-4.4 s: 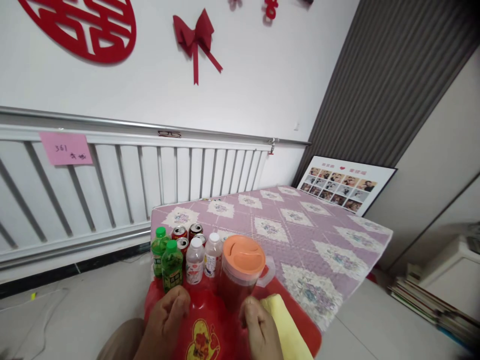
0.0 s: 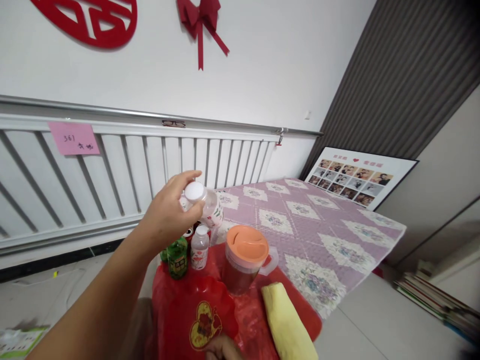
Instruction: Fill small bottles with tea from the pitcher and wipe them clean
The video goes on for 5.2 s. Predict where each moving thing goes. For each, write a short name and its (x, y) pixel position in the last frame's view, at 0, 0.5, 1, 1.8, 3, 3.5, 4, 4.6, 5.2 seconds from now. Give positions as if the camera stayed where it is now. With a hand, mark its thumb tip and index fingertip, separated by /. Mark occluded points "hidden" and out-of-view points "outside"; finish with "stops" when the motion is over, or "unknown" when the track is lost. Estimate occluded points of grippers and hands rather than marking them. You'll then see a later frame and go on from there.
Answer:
small clear plastic bottle: (205, 208) (202, 310) (202, 306) stops
white bottle cap: (194, 191) (201, 279) (204, 289) (203, 288) (203, 288) (203, 287) (203, 287) (203, 287) (244, 286)
left hand: (200, 201)/(199, 176) (200, 293)/(200, 258) (204, 310)/(198, 272) (211, 309)/(207, 283) (211, 309)/(206, 282) (212, 308)/(206, 281) (213, 307)/(207, 282) (213, 310)/(206, 281) (205, 315)/(200, 282)

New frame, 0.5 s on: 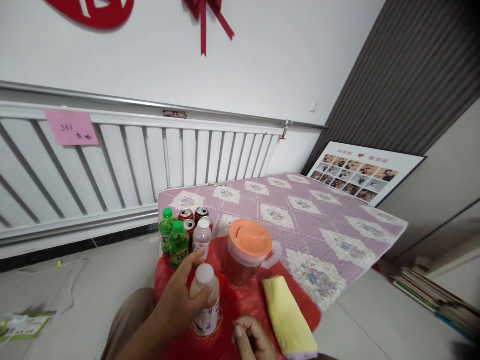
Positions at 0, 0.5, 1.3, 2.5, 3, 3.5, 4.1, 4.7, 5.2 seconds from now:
white bottle cap: (205, 273) (207, 282) (206, 281) (206, 281) (206, 280) (206, 280) (206, 280) (247, 280) (255, 332)
left hand: (204, 286)/(203, 251) (207, 302)/(201, 265) (213, 301)/(210, 276) (214, 302)/(209, 275) (214, 300)/(209, 274) (215, 300)/(210, 275) (215, 302)/(208, 274) (207, 306)/(203, 275) (207, 306)/(202, 275)

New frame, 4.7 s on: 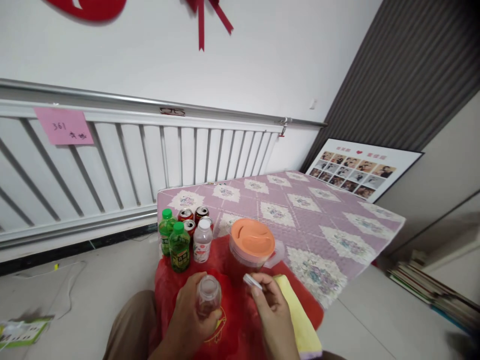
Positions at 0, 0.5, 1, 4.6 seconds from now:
small clear plastic bottle: (208, 299) (209, 301) (207, 300) (206, 279)
white bottle cap: (252, 282) (259, 334) hidden (257, 321)
left hand: (210, 309)/(205, 276) (210, 308)/(205, 277) (209, 308)/(204, 276) (210, 283)/(203, 260)
right hand: (250, 284)/(251, 279) (262, 342)/(256, 338) (257, 344)/(248, 333) unknown

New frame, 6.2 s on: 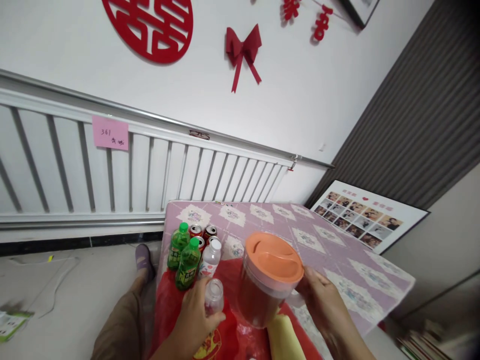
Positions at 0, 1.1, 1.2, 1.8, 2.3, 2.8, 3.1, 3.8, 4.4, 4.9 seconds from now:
tea pitcher with orange lid: (268, 280) (260, 305) (259, 305) (255, 305) stops
right hand: (301, 264)/(296, 278) (287, 282)/(285, 296) (285, 281)/(288, 299) (281, 276)/(292, 302) (279, 276)/(290, 300) (275, 277)/(293, 301) (274, 275)/(290, 300) (272, 274)/(291, 298) (274, 275)/(293, 297) (275, 273)/(289, 297)

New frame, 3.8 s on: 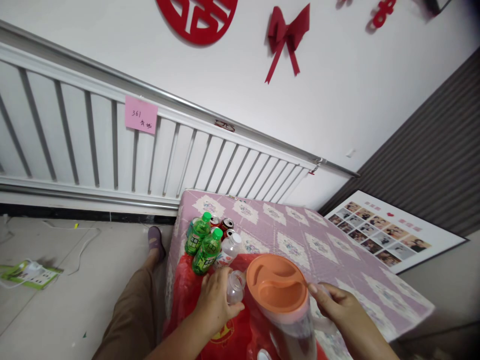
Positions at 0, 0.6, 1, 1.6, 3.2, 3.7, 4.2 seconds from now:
tea pitcher with orange lid: (280, 306) (280, 306) (283, 305) (286, 306) hidden (291, 310) hidden

